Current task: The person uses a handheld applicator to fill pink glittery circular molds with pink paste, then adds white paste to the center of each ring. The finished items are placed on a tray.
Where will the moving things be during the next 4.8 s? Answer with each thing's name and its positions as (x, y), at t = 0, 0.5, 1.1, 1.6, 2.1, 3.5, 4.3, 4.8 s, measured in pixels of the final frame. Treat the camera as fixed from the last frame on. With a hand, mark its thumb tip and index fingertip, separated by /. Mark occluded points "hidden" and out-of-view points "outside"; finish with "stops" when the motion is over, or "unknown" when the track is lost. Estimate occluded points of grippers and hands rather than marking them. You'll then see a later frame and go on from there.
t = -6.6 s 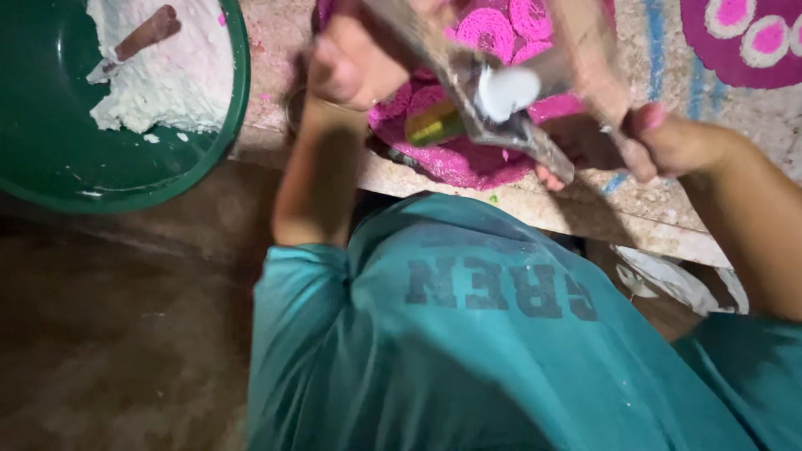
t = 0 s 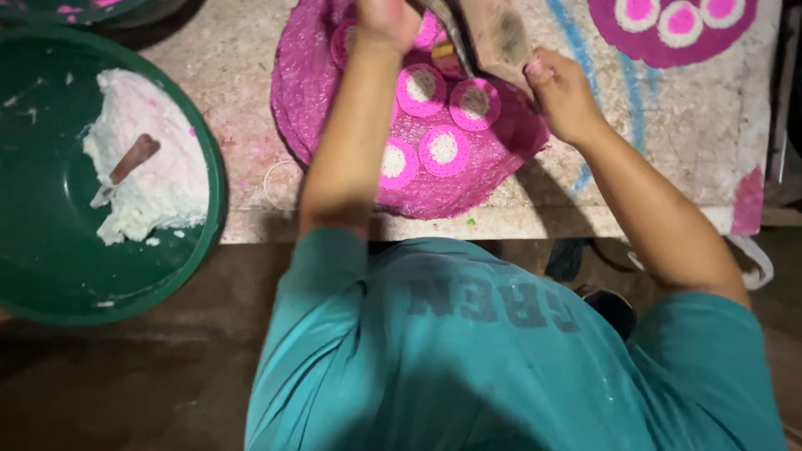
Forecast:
wooden press for white paste: (482, 38) outside outside outside outside outside outside hidden
pink mesh sheet with nine paste rings: (420, 106) (399, 103) (399, 94) (435, 85) (690, 124) (639, 83) stops
round tray stacked with pink mesh sheets: (414, 113) (414, 113) (414, 113) (414, 113) (414, 113) (403, 90) (381, 91) (381, 91)
right hand: (538, 51)/(536, 80) outside (501, 52)/(510, 38) (543, 53)/(549, 48) outside (489, 112)/(520, 67) outside unknown

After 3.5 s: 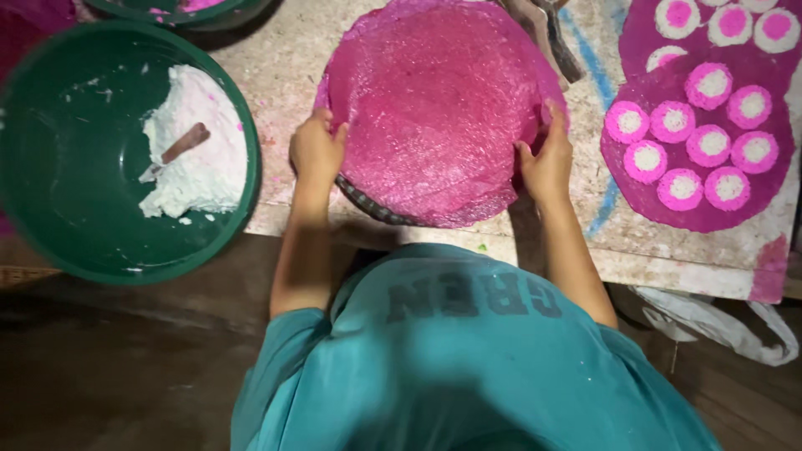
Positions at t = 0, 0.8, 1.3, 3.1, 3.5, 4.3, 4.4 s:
wooden press for pink paste: hidden outside hidden (410, 100) (501, 78) (566, 85) (559, 80)
round tray stacked with pink mesh sheets: (436, 113) (342, 130) stops
thin white ring mold: (330, 190) (330, 190) (335, 199) (393, 129) (393, 129) hidden hidden
left hand: (346, 124)/(332, 117) (327, 191)/(308, 181) (333, 196)/(324, 195) unknown
right hand: (519, 141)/(551, 102) outside unknown

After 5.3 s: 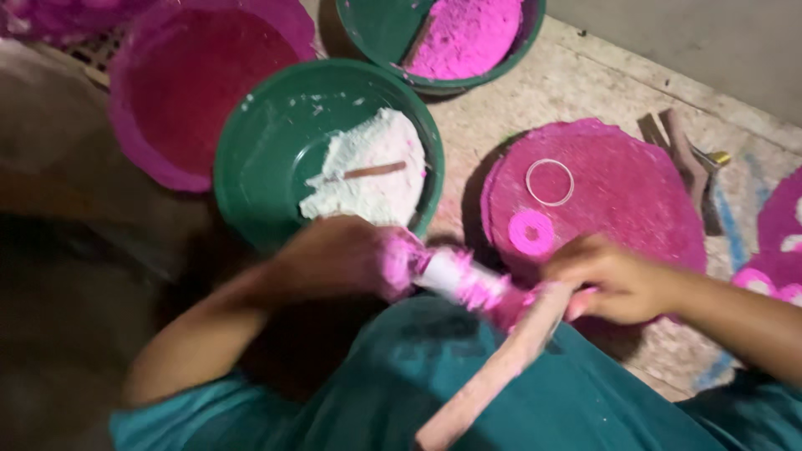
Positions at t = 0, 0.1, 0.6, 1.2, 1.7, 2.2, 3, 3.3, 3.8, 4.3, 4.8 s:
wooden press for pink paste: (470, 286) (373, 212) (292, 15) outside outside outside outside outside (351, 40) (373, 40) (399, 42)
long wooden spatula: (419, 40) (419, 40) outside outside outside outside outside (404, 43) (477, 65) (521, 100) (475, 127)
left hand: (399, 277)/(410, 256) (339, 225)/(353, 208) (307, 50)/(322, 52) outside/(323, 4) outside/(327, 9) outside/(326, 8) outside outside/(329, 8) (367, 60)/(363, 26) (391, 73)/(389, 48) (408, 48)/outside
right hand: (563, 313)/(562, 298) (527, 240)/(537, 220) outside outside (420, 4)/outside outside (440, 2)/outside (419, 36)/(403, 31) (471, 67)/(457, 58) (490, 102)/(487, 82) (465, 143)/(466, 115)

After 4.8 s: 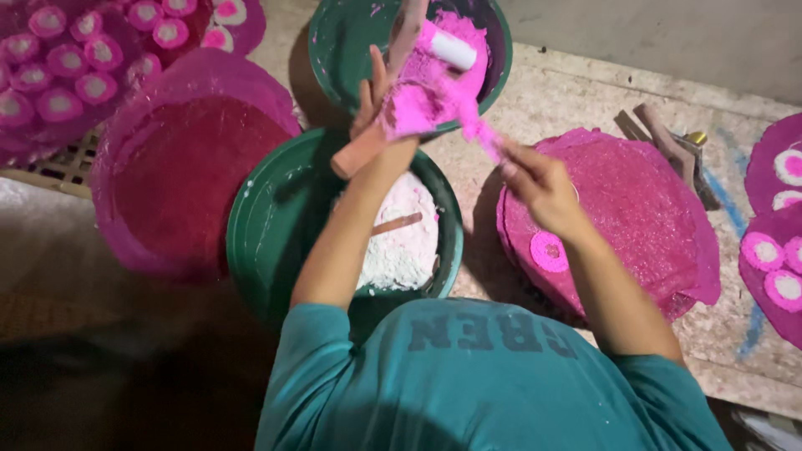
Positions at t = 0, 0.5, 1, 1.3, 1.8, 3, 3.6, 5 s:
wooden press for pink paste: (403, 98) (432, 113) (410, 138) (437, 141) (427, 142) (378, 90) (325, 83) (510, 180)
long wooden spatula: (499, 150) (546, 138) (579, 155) (548, 158) (550, 165) (483, 152) (518, 30) (371, 53)
left hand: (412, 99)/(397, 49) (439, 124)/(401, 60) (425, 170)/(425, 154) (437, 174)/(435, 152) (434, 158)/(433, 110) (403, 90)/(396, 50) (332, 128)/(337, 107) (485, 225)/(489, 188)
right hand: (500, 174)/(492, 146) (535, 148)/(520, 129) (560, 175)/(543, 156) (481, 170)/(481, 156) (483, 174)/(482, 158) (481, 161)/(470, 136) (518, 49)/(514, 30) (649, 101)/(693, 16)

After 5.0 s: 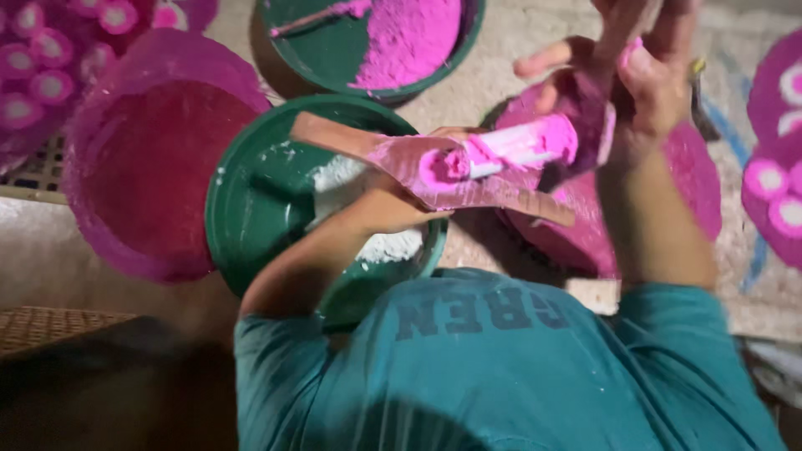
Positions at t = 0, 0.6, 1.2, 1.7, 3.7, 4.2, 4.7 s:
wooden press for pink paste: (482, 160) (535, 227) (692, 185) (743, 162) (597, 167) (589, 157) (697, 134)
round tray stacked with pink mesh sheets: (601, 182) (601, 182) (535, 154) (588, 160) (633, 164) stops
left hand: (464, 209)/(466, 168) (522, 254)/(526, 243) (444, 126)/(435, 111) (482, 203)/(461, 183) (478, 133)/(497, 126) unknown
right hand: (620, 61)/outside (585, 243)/(610, 173) (672, 281)/(672, 262) (704, 251)/(689, 206) (656, 174)/(661, 222) (632, 173)/(643, 200) (718, 143)/(710, 170)

